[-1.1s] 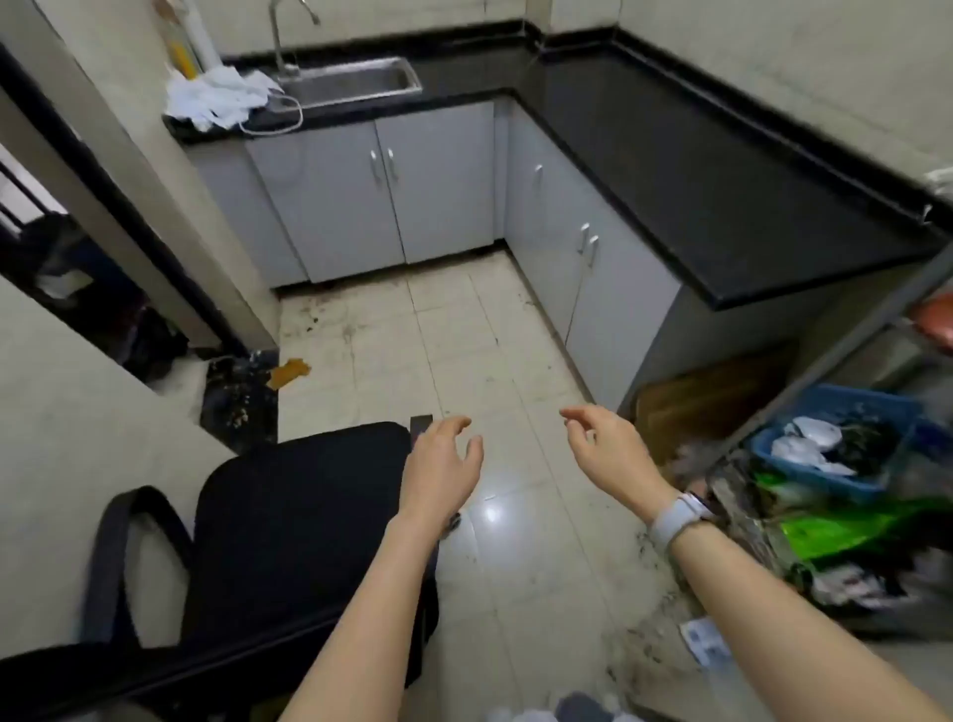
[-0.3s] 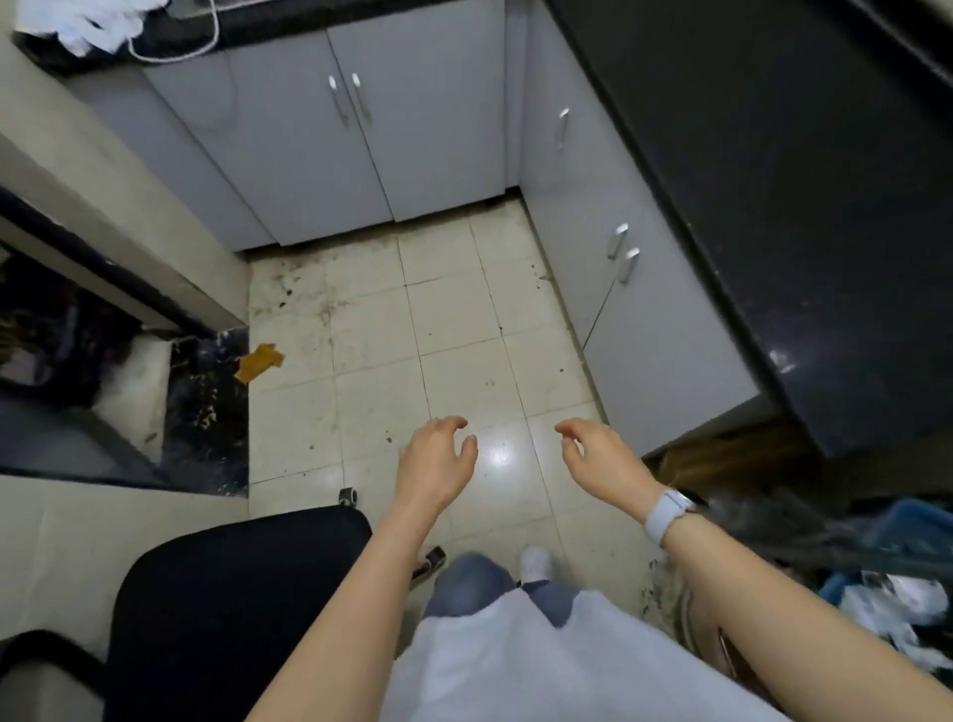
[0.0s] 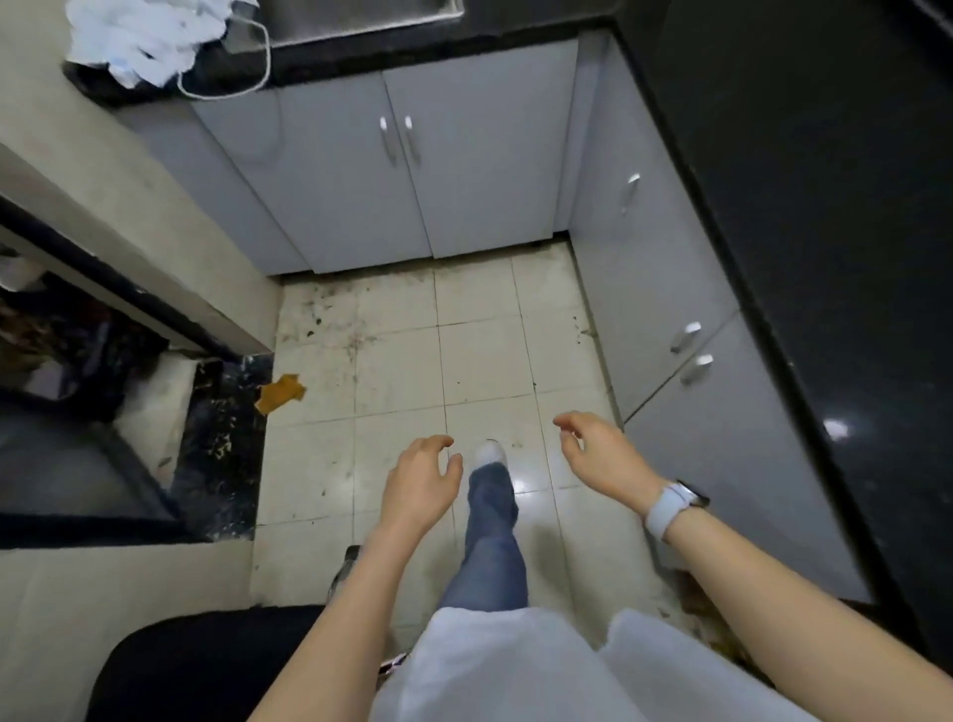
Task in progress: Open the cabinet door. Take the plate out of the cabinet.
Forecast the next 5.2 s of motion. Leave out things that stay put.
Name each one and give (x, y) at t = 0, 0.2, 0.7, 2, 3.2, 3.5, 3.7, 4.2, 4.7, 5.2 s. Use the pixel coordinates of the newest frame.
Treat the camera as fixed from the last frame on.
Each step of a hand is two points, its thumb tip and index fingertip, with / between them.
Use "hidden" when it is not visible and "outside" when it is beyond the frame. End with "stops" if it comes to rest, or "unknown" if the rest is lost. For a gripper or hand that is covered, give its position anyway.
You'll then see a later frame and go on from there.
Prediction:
gray cabinet door: (608, 186) (608, 186) (608, 186) (614, 178) (548, 111) (530, 148) stops
white plate with red patterned rim: hidden hidden hidden hidden (656, 157) (656, 157) (656, 157) (658, 159) (582, 163) (583, 160)
left hand: (454, 451)/(446, 434) (441, 330)/(438, 323) (500, 143)/(499, 143) (610, 195)/(626, 194) (503, 101)/(522, 78) (559, 172)/(576, 157) (582, 206)/(604, 190) (591, 208)/(617, 195) (529, 173)/(530, 182) (585, 152)/(599, 164)
right hand: (565, 430)/(555, 418) (539, 318)/(531, 316) (569, 159)/(569, 159) (626, 198)/(651, 194) (527, 164)/(529, 163) (585, 204)/(588, 200) (617, 213)/(616, 209) (645, 203)/(647, 199) (562, 207)/(564, 216) (559, 214)/(559, 236)

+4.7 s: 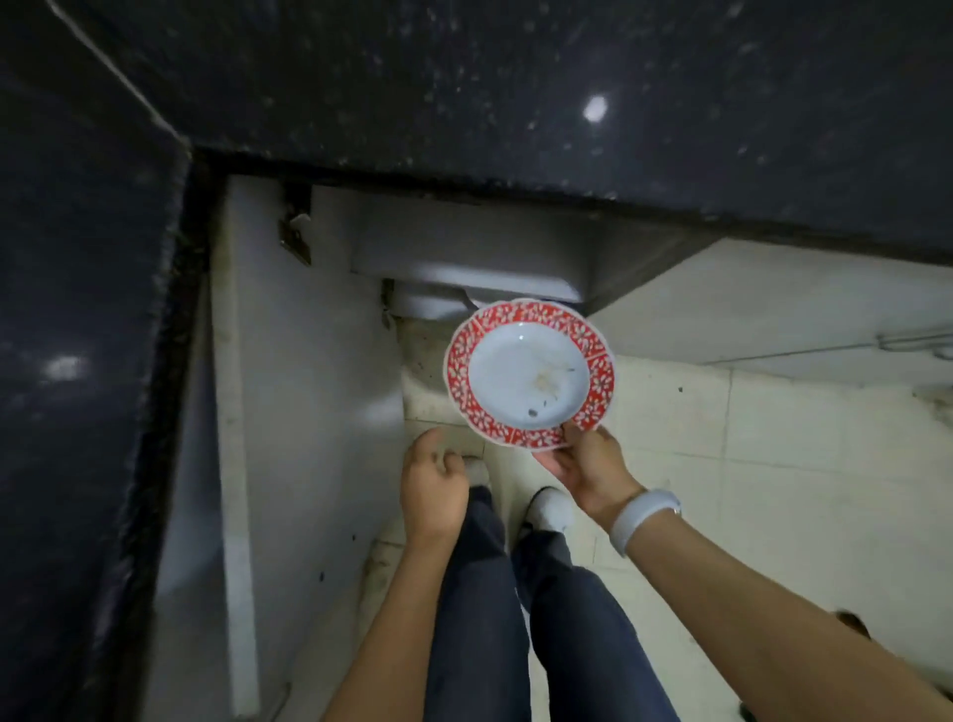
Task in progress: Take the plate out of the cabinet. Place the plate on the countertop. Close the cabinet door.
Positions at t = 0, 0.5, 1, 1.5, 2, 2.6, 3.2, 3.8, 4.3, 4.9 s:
gray cabinet door: (308, 417) (308, 417) (308, 417) (308, 417) (308, 417) (308, 417) (308, 417) (308, 417) (308, 417) (333, 379)
white plate with red patterned rim: (529, 374) outside outside outside outside outside outside hidden hidden hidden
left hand: (450, 461)/(448, 453) (711, 445)/(698, 400) outside outside outside outside outside outside outside outside
right hand: (554, 421)/(551, 412) outside/(920, 584) outside outside outside outside outside outside (750, 721)/(698, 709) (266, 665)/(223, 625)

